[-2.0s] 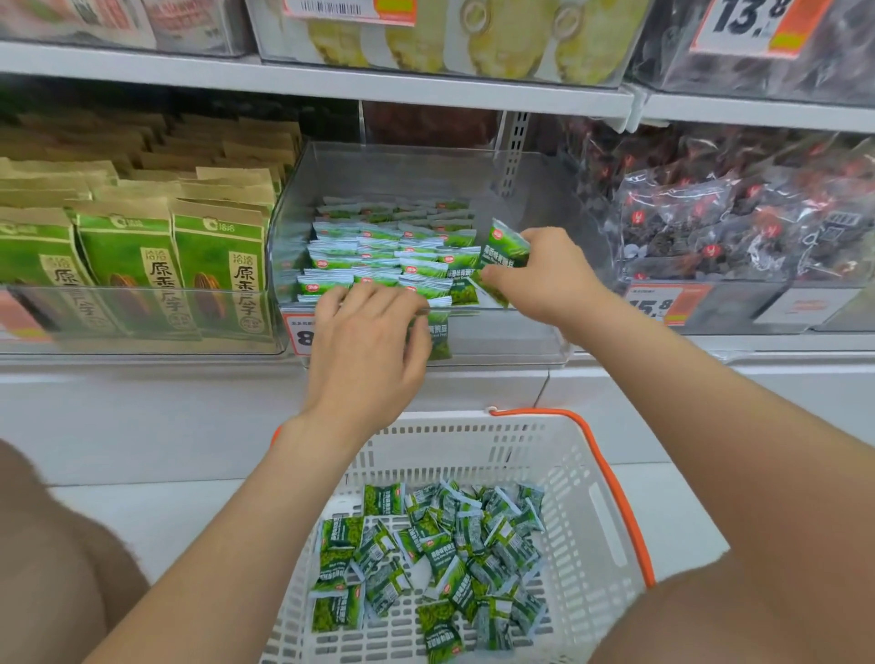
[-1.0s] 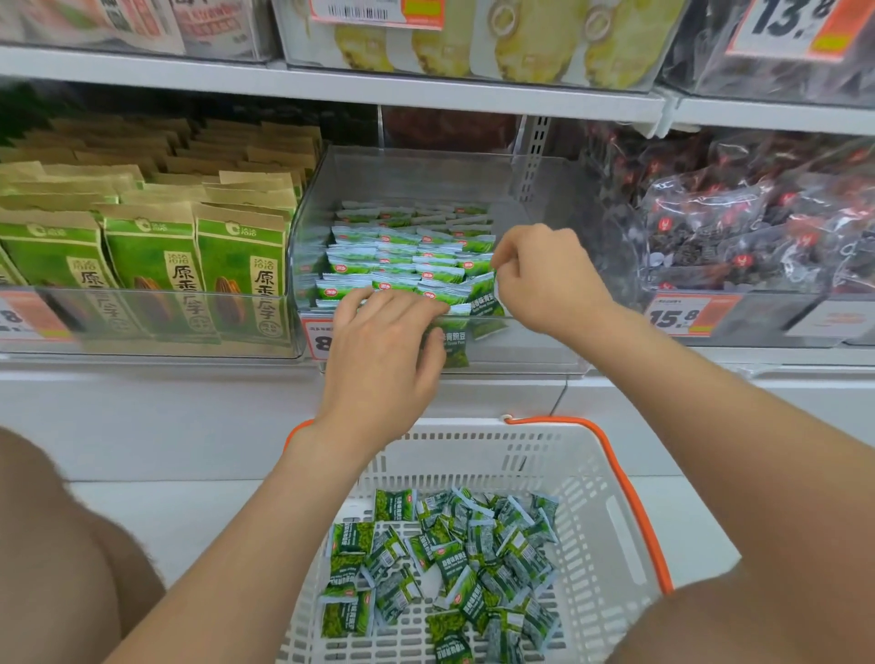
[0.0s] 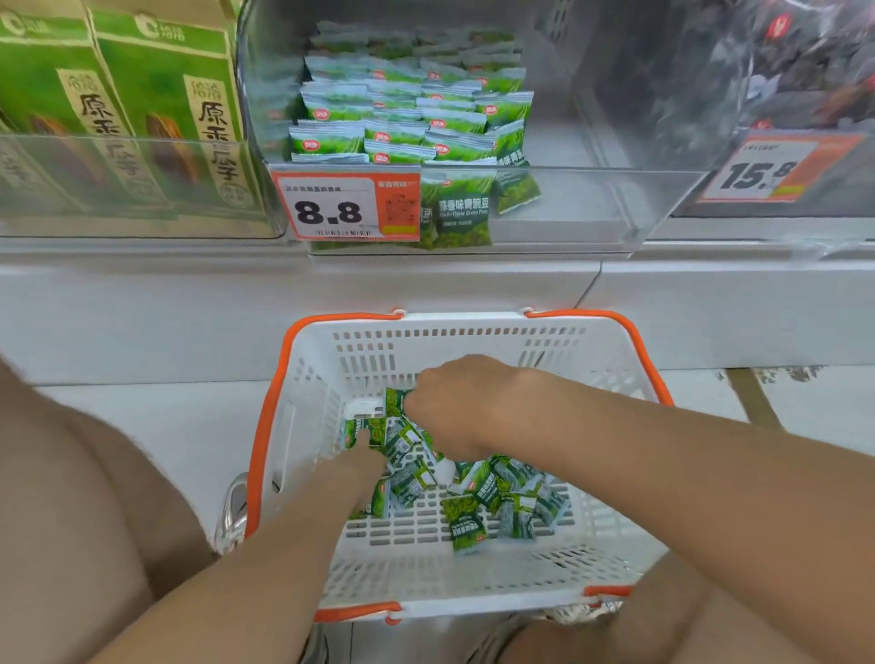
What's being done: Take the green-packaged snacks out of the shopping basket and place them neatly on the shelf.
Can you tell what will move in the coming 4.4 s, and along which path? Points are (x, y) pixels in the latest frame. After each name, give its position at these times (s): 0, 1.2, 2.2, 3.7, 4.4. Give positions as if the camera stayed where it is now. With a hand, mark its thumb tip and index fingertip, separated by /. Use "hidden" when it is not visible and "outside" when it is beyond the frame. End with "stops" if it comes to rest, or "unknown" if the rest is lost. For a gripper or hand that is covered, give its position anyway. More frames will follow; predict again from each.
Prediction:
small green pea snack packet: hidden (539, 275) (509, 167) stops
small green pea snack packet: (372, 501) (372, 501) (372, 501) hidden (368, 522)
left hand: (362, 475)/(370, 450) (515, 308)/(494, 279) (450, 201)/(470, 162) (377, 489)/(381, 463) (367, 512)/(377, 486)
right hand: (448, 415)/(440, 421) (528, 294)/(544, 285) (517, 176)/(537, 138) (455, 434)/(456, 441) (451, 423)/(449, 428)

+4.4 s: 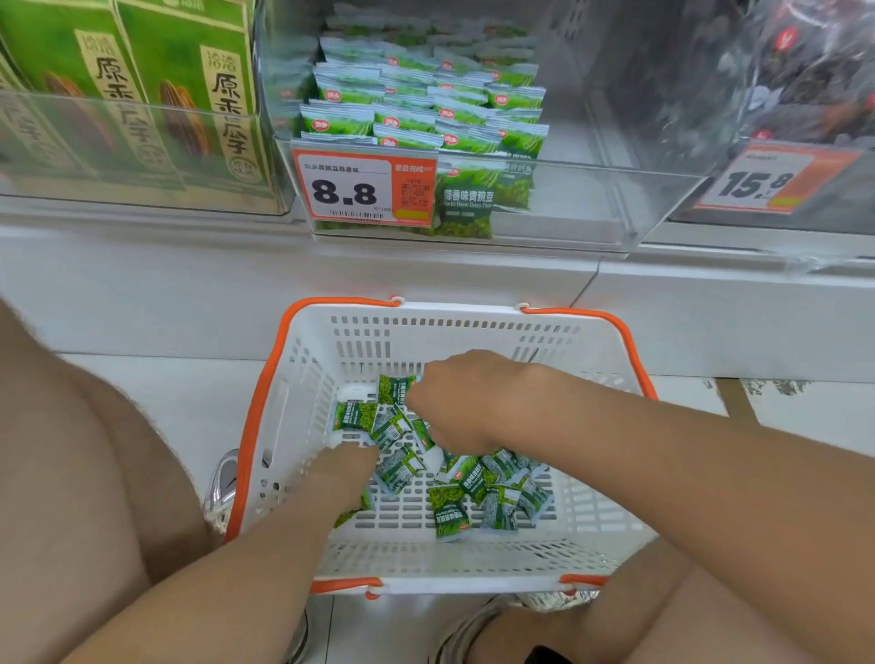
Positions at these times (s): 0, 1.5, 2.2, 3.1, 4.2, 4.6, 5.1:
small green pea snack packet: (354, 505) (549, 153) hidden hidden hidden hidden hidden
small green pea snack packet: (355, 415) (355, 415) (355, 415) hidden (483, 258) (566, 98) (524, 196)
left hand: (353, 494)/(365, 470) (452, 210)/(479, 153) (420, 221)/(441, 191) (355, 431)/(368, 401) (458, 238)/(469, 262) (485, 199)/(489, 169) (465, 230)/(481, 154)
right hand: (441, 409)/(439, 413) (540, 156)/(551, 143) (503, 127)/(510, 149) (452, 375)/(447, 379) (474, 263)/(493, 235) (580, 74)/(557, 68) (543, 160)/(531, 162)

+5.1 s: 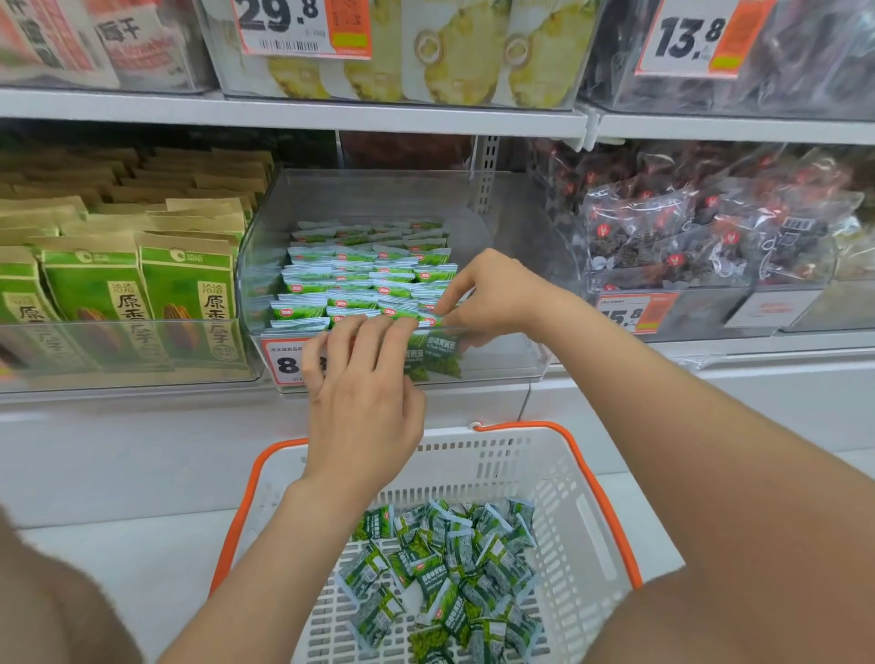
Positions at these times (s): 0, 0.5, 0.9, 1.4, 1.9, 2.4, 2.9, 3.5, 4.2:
small green pea snack packet: (362, 572) (362, 572) (362, 572) (362, 572) (388, 542) (418, 506) (454, 462) (458, 277) (483, 246)
left hand: (399, 381)/(404, 327) (381, 342)/(392, 327) (386, 357)/(409, 331) (404, 446)/(407, 453) (358, 592)/(375, 547) (363, 587)/(371, 544) (470, 472)/(445, 480) (461, 233)/(465, 276) (455, 276)/(434, 257)
right hand: (455, 320)/(448, 322) (454, 315)/(467, 300) (473, 306)/(467, 328) (462, 489)/(471, 489) (444, 516)/(448, 518) (423, 471)/(413, 473) (484, 432)/(460, 423) (468, 285)/(448, 237) (484, 249)/(499, 228)

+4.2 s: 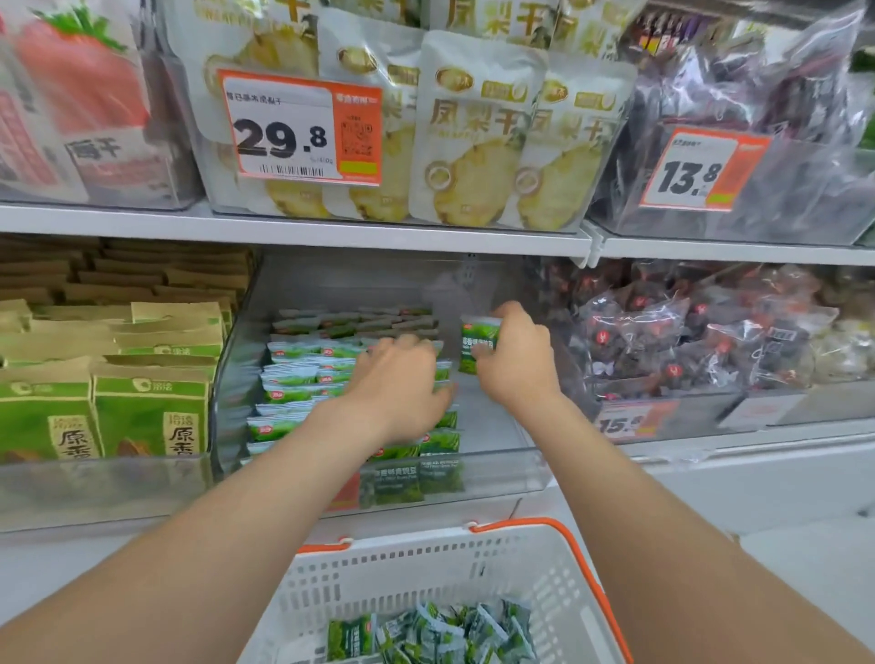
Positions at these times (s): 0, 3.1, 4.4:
small green pea snack packet: (479, 344) (450, 327) (450, 327)
small green pea snack packet: hidden (467, 574) (463, 338)
left hand: (452, 383)/(428, 356) (435, 638)/(419, 571) (435, 421)/(422, 392)
right hand: (481, 349)/(495, 327) (465, 537)/(453, 572) (471, 336)/(485, 317)

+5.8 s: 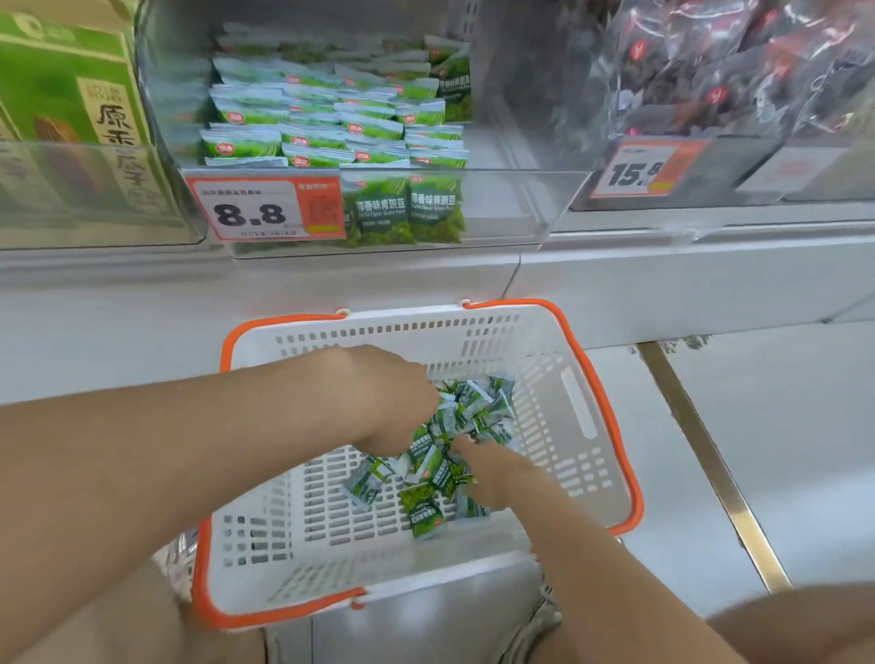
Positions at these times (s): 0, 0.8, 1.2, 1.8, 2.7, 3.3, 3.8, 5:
small green pea snack packet: hidden (408, 409) (391, 307) (488, 84) (455, 97) stops
left hand: (404, 415)/(385, 421) (357, 340)/(376, 355) (354, 267)/(337, 276) (418, 140)/(378, 118) (423, 153)/(398, 129) (439, 172)/(408, 130) (411, 414)/(383, 415) (402, 386)/(413, 312)
right hand: (475, 485)/(456, 449) (411, 398)/(406, 395) (366, 295)/(389, 283) (476, 88)/(494, 59) (466, 95)/(480, 107) (494, 74)/(493, 113) (476, 409)/(476, 416) (407, 319)/(392, 315)

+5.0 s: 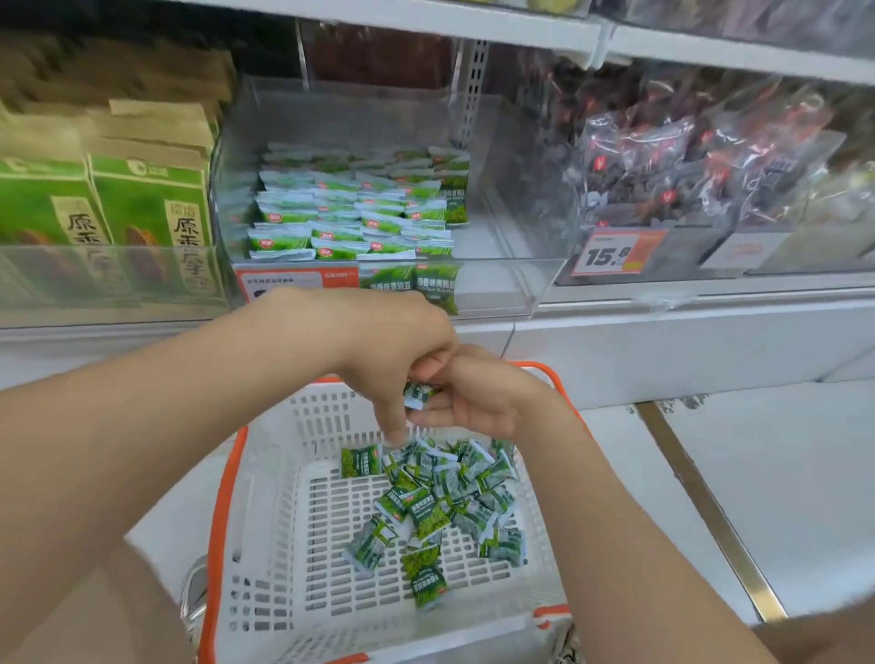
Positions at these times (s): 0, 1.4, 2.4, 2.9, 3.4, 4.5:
small green pea snack packet: (418, 394) (462, 200) (451, 201) stops
left hand: (407, 439)/(417, 373) (435, 242)/(416, 254) (446, 290)/(398, 293) unknown
right hand: (412, 379)/(399, 375) (468, 192)/(486, 172) (472, 199)/(482, 223) unknown

